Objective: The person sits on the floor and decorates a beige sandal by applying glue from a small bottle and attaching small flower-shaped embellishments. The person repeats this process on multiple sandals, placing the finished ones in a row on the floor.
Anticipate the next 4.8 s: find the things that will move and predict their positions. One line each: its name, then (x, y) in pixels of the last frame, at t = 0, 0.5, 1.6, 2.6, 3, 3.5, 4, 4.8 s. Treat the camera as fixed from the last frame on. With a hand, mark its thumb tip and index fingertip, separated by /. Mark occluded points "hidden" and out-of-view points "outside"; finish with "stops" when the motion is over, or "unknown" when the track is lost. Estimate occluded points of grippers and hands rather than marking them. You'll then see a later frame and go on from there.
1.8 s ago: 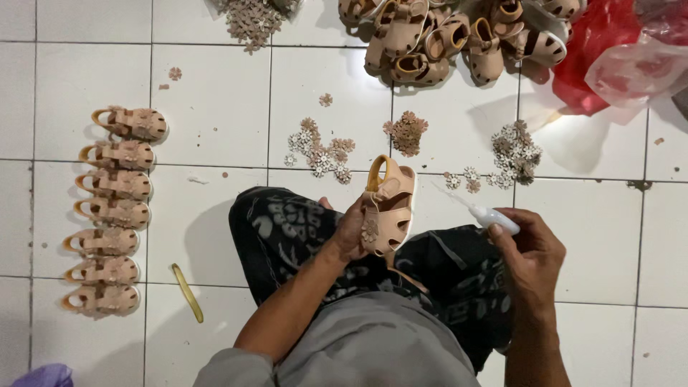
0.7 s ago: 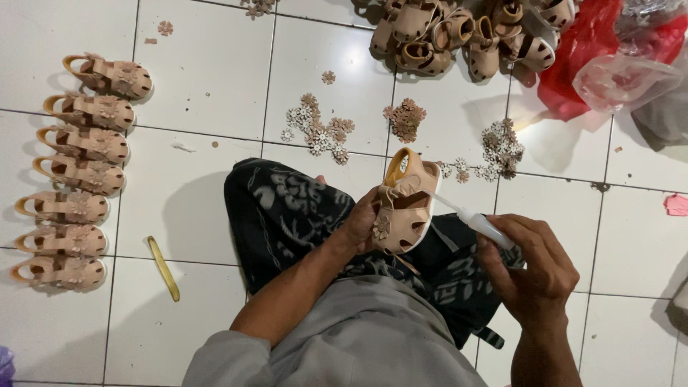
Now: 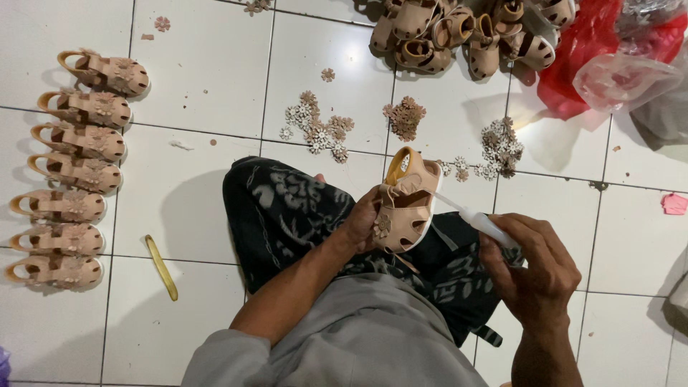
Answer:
beige child's sandal: (406, 202) (407, 203) (406, 203) (400, 206) (389, 203) (363, 198) (356, 198) (374, 204)
small white glue bottle: (487, 227) (489, 229) (488, 229) (482, 230) (494, 219) (462, 160) (449, 122) (445, 122)
left hand: (392, 188)/(410, 190) (393, 189)/(411, 192) (393, 190)/(415, 195) (389, 191)/(410, 195) (378, 185)/(401, 190) (352, 177)/(376, 184) (347, 176)/(369, 184) (366, 185)/(386, 194)
right hand: (483, 232)/(498, 218) (488, 231)/(502, 222) (482, 231)/(495, 220) (477, 233)/(489, 221) (488, 227)/(496, 215) (445, 162)/(452, 156) (429, 118)/(442, 117) (463, 175)/(471, 169)

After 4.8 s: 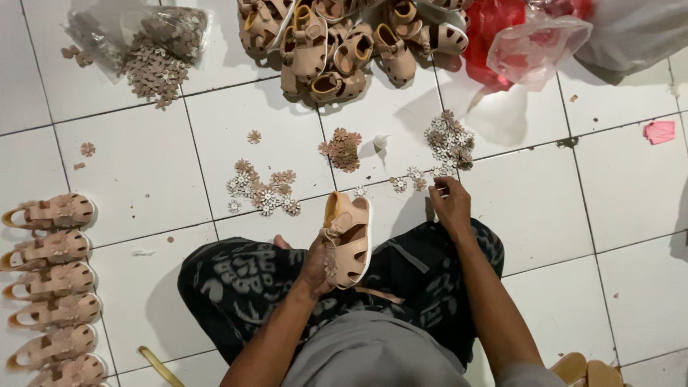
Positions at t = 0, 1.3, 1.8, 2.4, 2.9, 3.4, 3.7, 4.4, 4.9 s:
beige child's sandal: (347, 240) (348, 238) (353, 238) (360, 243) (361, 244) (362, 248) (359, 257) (352, 291) (354, 293)
small flower embellishment: (419, 185) (413, 191) (391, 212) (358, 234) (358, 235) (360, 238) (369, 244) (371, 291) (374, 293)
left hand: (333, 224)/(356, 226) (335, 226)/(359, 225) (339, 228)/(364, 226) (340, 225)/(364, 224) (340, 225)/(364, 225) (342, 227)/(368, 226) (349, 235)/(371, 236) (361, 247)/(376, 263) (364, 251)/(379, 268)
right hand: (426, 179)/(433, 170) (412, 186)/(414, 182) (404, 211)/(400, 208) (371, 230)/(373, 230) (373, 227)/(375, 230) (373, 229)/(379, 234) (386, 233)/(390, 229) (377, 293)/(375, 280) (381, 303)/(377, 285)

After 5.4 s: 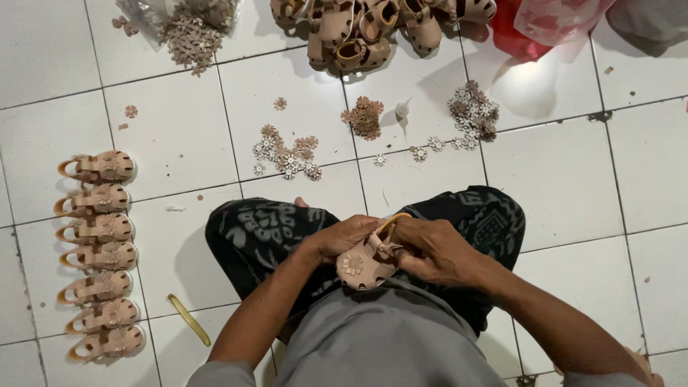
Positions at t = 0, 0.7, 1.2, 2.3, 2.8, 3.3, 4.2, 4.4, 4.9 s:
beige child's sandal: (370, 257) (369, 260) (367, 256) (367, 222) (370, 226) (366, 200) (362, 189) (357, 181) (344, 171)
small white glue bottle: (402, 111) (402, 111) (402, 111) (402, 111) (402, 111) (402, 111) (402, 111) (402, 111) (401, 129)
small flower embellishment: (389, 252) (388, 256) (386, 252) (379, 207) (381, 211) (374, 182) (374, 174) (363, 163) hidden
left hand: (379, 220)/(394, 236) (381, 223)/(395, 240) (377, 219)/(394, 235) (353, 195)/(379, 201) (356, 197)/(383, 201) (341, 183)/(359, 178) (335, 175)/(366, 170) (326, 167)/(365, 162) (318, 167)/(346, 151)
right hand: (405, 253)/(398, 245) (393, 260)/(392, 255) (393, 256)/(390, 248) (392, 213)/(396, 207) (393, 213)/(394, 197) (382, 226)/(394, 195) (382, 200)/(396, 173) (404, 150)/(425, 132) (393, 132)/(402, 126)

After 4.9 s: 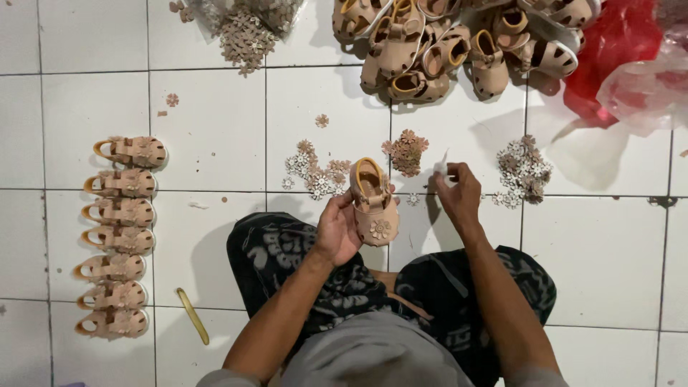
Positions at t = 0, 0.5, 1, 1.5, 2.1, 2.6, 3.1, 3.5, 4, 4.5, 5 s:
beige child's sandal: (374, 202) (378, 206) (375, 216) (376, 219) stops
small white glue bottle: (442, 170) (490, 254) (484, 326) (464, 327) (461, 319) (463, 318) (461, 320) stops
left hand: (348, 193)/(380, 181) (365, 220)/(371, 188) (367, 235)/(361, 195) (369, 240)/(363, 198) stops
right hand: (431, 166)/(442, 161) (493, 255)/(492, 240) (487, 301)/(498, 289) (471, 303)/(484, 293) (471, 303)/(482, 289) (471, 301)/(482, 289) (471, 302)/(482, 289) (469, 303)/(481, 291) stops

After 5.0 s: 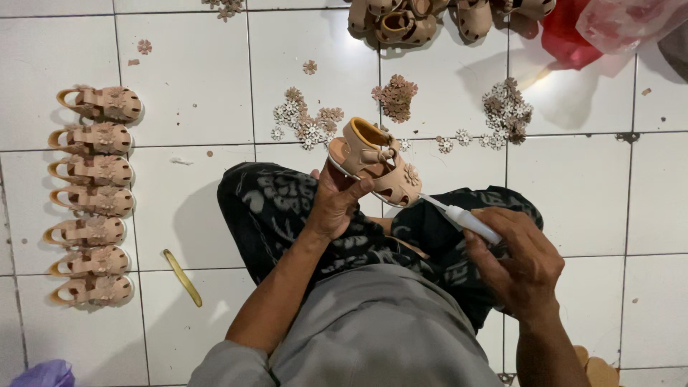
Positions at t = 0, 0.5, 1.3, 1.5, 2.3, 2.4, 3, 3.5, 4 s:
beige child's sandal: (374, 163) (374, 164) (374, 165) (372, 164) (373, 163) (372, 164) (354, 163) (340, 160) (337, 162)
small white glue bottle: (472, 224) (472, 223) (471, 223) (471, 226) (472, 222) (471, 224) (483, 181) (444, 126) (438, 111)
left hand: (369, 182)/(361, 145) (369, 182)/(361, 146) (369, 184)/(360, 149) (368, 183)/(359, 148) (367, 183)/(358, 145) (367, 183)/(359, 145) (347, 177)/(345, 150) (331, 175)/(327, 149) (328, 176)/(327, 152)
right hand: (466, 229)/(478, 214) (466, 226)/(476, 214) (463, 227)/(474, 214) (463, 227)/(473, 213) (465, 224)/(475, 211) (462, 226)/(472, 213) (478, 188)/(478, 177) (437, 123)/(447, 120) (426, 110)/(442, 104)

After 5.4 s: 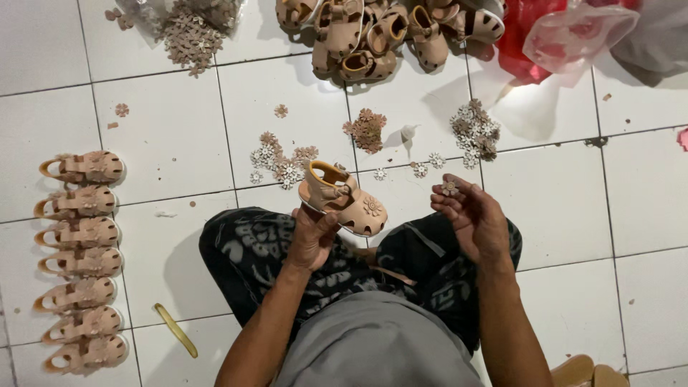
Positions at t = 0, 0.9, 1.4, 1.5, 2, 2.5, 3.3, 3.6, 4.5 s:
beige child's sandal: (343, 200) (355, 205) (354, 210) (354, 210) (356, 211) (358, 211) (383, 212) (381, 219) (386, 223)
small flower embellishment: (449, 188) (385, 236) (379, 231) (380, 232) (384, 231) (389, 231) (369, 249) (365, 253) (373, 255)
left hand: (334, 214)/(333, 188) (350, 224)/(343, 191) (353, 232)/(340, 194) (353, 233)/(340, 194) (356, 234)/(339, 189) (358, 234)/(348, 194) (357, 199)/(375, 175) (362, 201)/(382, 182) (373, 202)/(393, 189)
right hand: (475, 187)/(448, 178) (396, 240)/(398, 234) (389, 236)/(392, 235) (390, 234)/(393, 234) (392, 233)/(394, 235) (391, 233)/(397, 243) (377, 249)/(376, 236) (365, 254)/(365, 239) (381, 253)/(382, 250)

